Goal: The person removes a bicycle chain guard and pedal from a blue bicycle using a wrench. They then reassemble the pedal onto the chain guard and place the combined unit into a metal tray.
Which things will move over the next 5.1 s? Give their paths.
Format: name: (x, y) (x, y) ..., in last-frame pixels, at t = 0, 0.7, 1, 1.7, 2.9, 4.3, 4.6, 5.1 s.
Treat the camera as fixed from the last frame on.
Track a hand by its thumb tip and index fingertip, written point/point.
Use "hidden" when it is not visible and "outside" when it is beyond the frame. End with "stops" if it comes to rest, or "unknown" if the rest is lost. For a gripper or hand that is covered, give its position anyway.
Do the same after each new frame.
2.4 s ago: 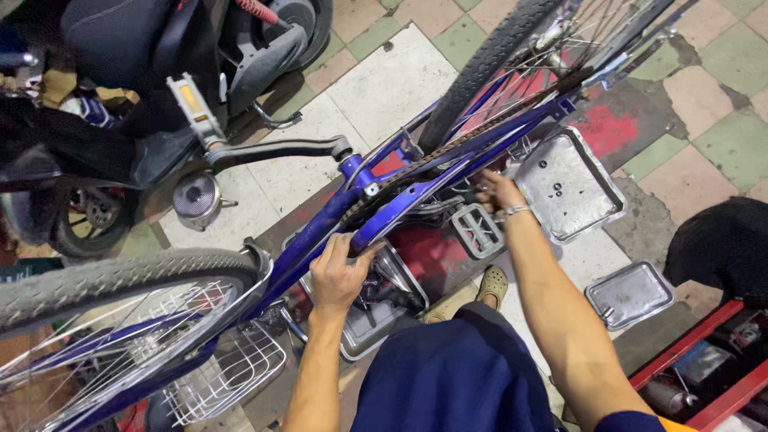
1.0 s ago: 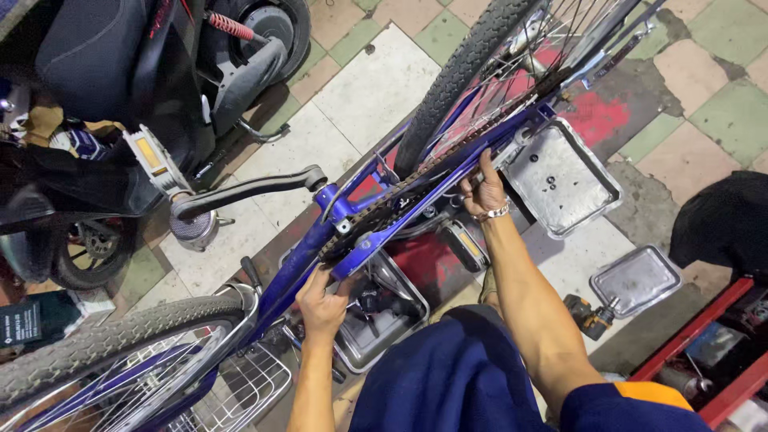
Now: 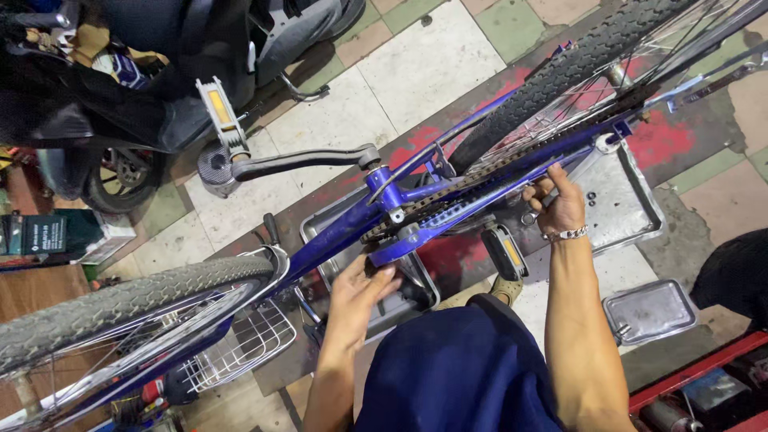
crank arm with chainring and grey pedal: (502, 248) (502, 248) (502, 248) (500, 245) (511, 243) (559, 245) stops
slim silver wrench: (576, 174) (580, 167) (576, 170) (531, 220) (555, 204) (652, 164) (648, 170) (627, 167)
plain crank arm with grey pedal: (246, 162) (246, 162) (246, 162) (246, 162) (246, 162) (288, 192) (280, 191) (280, 191)
left hand: (393, 265)/(395, 248) (410, 246)/(377, 217) (410, 254)/(367, 214) (524, 259)/(465, 238) (477, 217)/(493, 220) (559, 225)/(552, 210) stops
right hand: (556, 163)/(544, 170) (553, 166)/(552, 180) (554, 165)/(543, 176) (538, 225)/(540, 217) (557, 209)/(557, 199) (613, 192)/(619, 174) (605, 197)/(617, 183) (585, 195)/(592, 183)

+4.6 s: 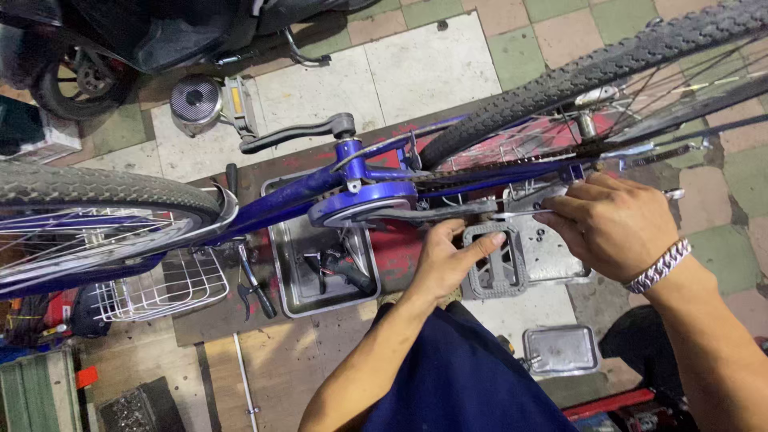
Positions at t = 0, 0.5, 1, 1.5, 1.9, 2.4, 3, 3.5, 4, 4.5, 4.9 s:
slim silver wrench: (582, 206) (574, 202) (568, 206) (580, 239) stops
large silver combination wrench: hidden hidden hidden hidden hidden (351, 249) (352, 240) (449, 355) (571, 284) (602, 268) (626, 256)
left hand: (498, 238)/(496, 230) (497, 239)/(496, 227) (478, 237)/(477, 228) (391, 306)/(397, 308) (393, 301)/(397, 305) (380, 253)/(371, 255) (365, 237)/(359, 237) (429, 354)/(438, 349) (477, 189)/(487, 206) (487, 198)/(489, 210) (494, 192)/(497, 194)
right hand: (541, 222)/(555, 212) (527, 216)/(536, 208) (563, 228)/(577, 204) (462, 324)/(463, 312) (422, 368)/(431, 355) (419, 395)/(425, 386) (421, 373)/(428, 363) (458, 369)/(463, 367) (564, 333)/(567, 332) (604, 281)/(613, 284) (658, 290)/(667, 296)

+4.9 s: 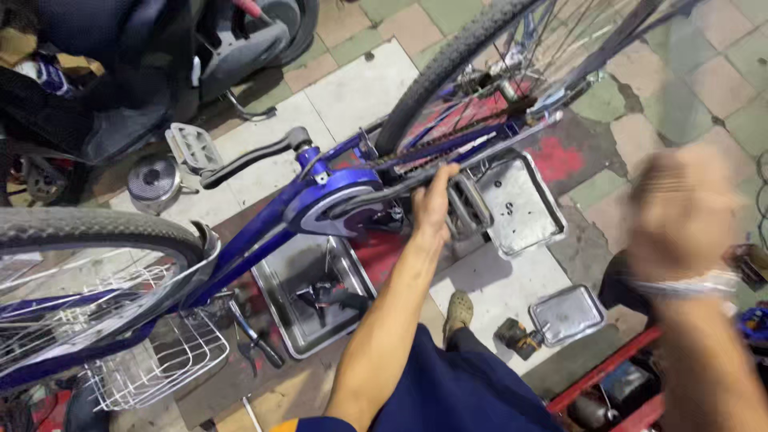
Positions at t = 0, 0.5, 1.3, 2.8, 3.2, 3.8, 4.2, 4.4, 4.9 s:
crank arm with chainring and grey pedal: (464, 202) (459, 219) (449, 220) (456, 218) (448, 219) (452, 219) (453, 217) (448, 230) (455, 218)
slim silver wrench: (510, 142) (510, 142) (510, 142) (510, 142) (510, 142) (554, 157) (528, 150) (443, 189) (388, 207)
large silver combination wrench: (574, 184) (593, 165) (567, 128) (572, 169) (547, 152) (611, 117) (520, 129) (403, 186) (516, 184)
left hand: (450, 167)/(453, 170) (449, 179)/(452, 180) (426, 179)/(442, 182) (450, 179)/(448, 173) (437, 175)/(446, 176) (452, 209)/(450, 198) (448, 217)/(423, 197) (449, 204)/(439, 175) (398, 199)/(398, 200)
right hand: (608, 202)/(617, 206) (577, 196)/(569, 222) (542, 138)/(533, 158) (558, 209)/(554, 228) (525, 167)/(514, 180) (569, 143)/(558, 158) (510, 156)/(516, 157) (446, 193)/(441, 175) (495, 197)/(488, 213)

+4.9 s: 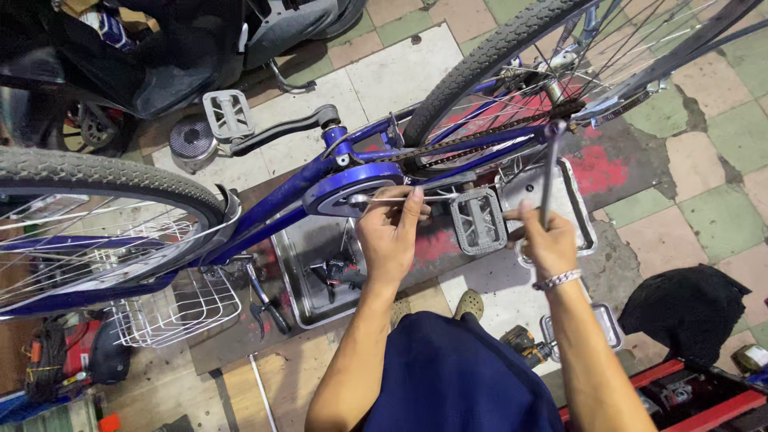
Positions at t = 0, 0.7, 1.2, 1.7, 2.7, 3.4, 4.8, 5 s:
blue and silver chain guard: (358, 188) (358, 188) (358, 188) (358, 188) (358, 188) (358, 188) hidden (402, 226)
crank arm with chainring and grey pedal: (476, 218) (473, 218) (475, 217) (479, 217) (487, 218) (483, 217) (468, 269) (460, 276)
slim silver wrench: (402, 199) (410, 212) (411, 211) (409, 209) (409, 209) (409, 209) (415, 244) (417, 243)
large silver combination wrench: (547, 192) (516, 201) (519, 194) (537, 204) (402, 275) (388, 290) (552, 322) (531, 269)
plain crank arm with grey pedal: (238, 140) (238, 140) (238, 140) (238, 140) (238, 140) (238, 140) (382, 94) (307, 136)
left hand: (418, 192)/(419, 192) (400, 211)/(405, 207) (414, 205)/(421, 199) (370, 220)/(359, 223) (455, 192)/(472, 187) (451, 193)/(469, 187) (452, 245)/(468, 242) (458, 260)/(470, 254)
right hand: (523, 202)/(512, 218) (487, 223)/(505, 242) (489, 223)/(510, 242) (521, 219)/(508, 236) (405, 297)/(413, 309) (401, 288)/(406, 303) (519, 317)/(511, 302) (508, 269)/(495, 270)

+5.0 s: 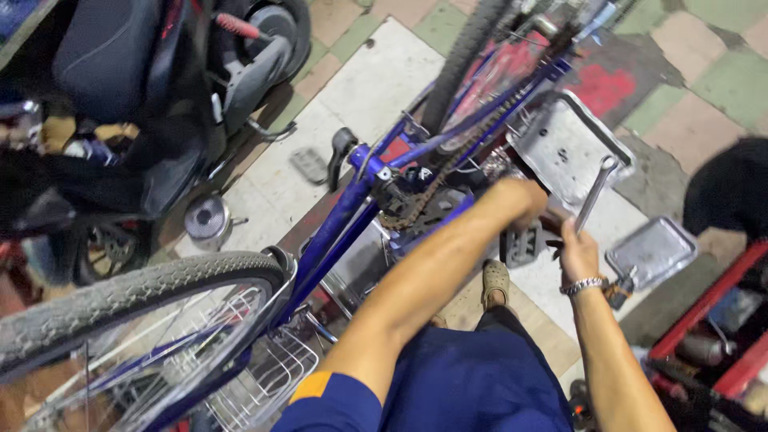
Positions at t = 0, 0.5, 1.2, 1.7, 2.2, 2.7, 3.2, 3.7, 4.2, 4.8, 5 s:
blue and silver chain guard: (446, 216) (432, 230) (448, 208) (484, 212) (489, 227) (463, 260) (446, 296) (438, 323) (427, 344) (425, 352) (425, 344)
crank arm with chainring and grey pedal: (521, 242) (517, 243) (534, 232) (580, 251) (605, 263) (612, 272) (574, 306) (552, 326) (531, 313) (523, 293) (525, 274)
slim silver wrench: (478, 224) (481, 221) (485, 216) (528, 223) (548, 240) (551, 266) (531, 292) (513, 310) (487, 311) (488, 283) (488, 274)
large silver combination wrench: (588, 206) (559, 195) (560, 187) (618, 198) (622, 208) (601, 231) (562, 271) (533, 276) (565, 276) (558, 278) (532, 288)
plain crank arm with grey pedal: (324, 168) (387, 99) (361, 130) (314, 180) (314, 180) hidden hidden hidden hidden hidden hidden
left hand: (513, 227)/(522, 216) (510, 218)/(511, 196) (403, 224)/(382, 213) (447, 204)/(438, 194) (485, 249)/(465, 230) (468, 269)/(453, 251) (525, 310)/(513, 281) (518, 318)/(504, 304) (498, 313)/(487, 308) (490, 303)/(477, 299) (489, 291)/(475, 289)
right hand: (566, 216)/(551, 222) (532, 211)/(514, 211) (536, 210)/(528, 204) (577, 234)/(577, 218) (600, 233)/(593, 235) (586, 239)/(588, 256) (548, 276)/(559, 293) (532, 281)/(523, 314) (561, 296)/(560, 297) (567, 288)/(535, 301) (525, 302)/(507, 296)

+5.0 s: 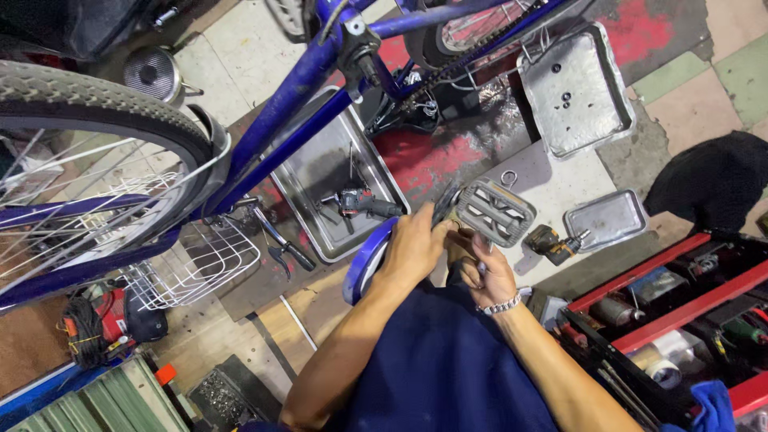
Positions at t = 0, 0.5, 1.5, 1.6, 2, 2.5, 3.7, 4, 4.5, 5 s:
blue and silver chain guard: (367, 262) (394, 238) (403, 252) (403, 250) (410, 269) (423, 263) (438, 308) (443, 305) (443, 306) (437, 311)
crank arm with chainring and grey pedal: (490, 212) (493, 173) (483, 171) (478, 172) (417, 174) (390, 184) (420, 231) (429, 228) (427, 228) (417, 234)
slim silver wrench: (451, 204) (457, 182) (451, 186) (446, 185) (409, 232) (406, 232) (430, 269) (433, 266) (435, 267) (413, 262)
large silver combination wrench: (492, 228) (465, 225) (456, 229) (451, 234) (447, 206) (436, 156) (440, 163) stops
left hand: (448, 222)/(434, 217) (460, 199)/(442, 195) (454, 199)/(437, 197) (451, 199)/(435, 197) (409, 204)/(394, 205) (399, 217)/(395, 223) (437, 267)/(420, 269) (446, 255)/(439, 265) (435, 248)/(436, 271) (425, 257)/(422, 274)
right hand: (481, 241)/(464, 231) (448, 240)/(445, 245) (443, 235)/(452, 240) (441, 231)/(449, 235) (447, 214)/(449, 207) (436, 174)/(444, 155) (439, 283)/(444, 284) (446, 285)/(451, 280) (441, 279)/(445, 274) (423, 280)/(425, 276)

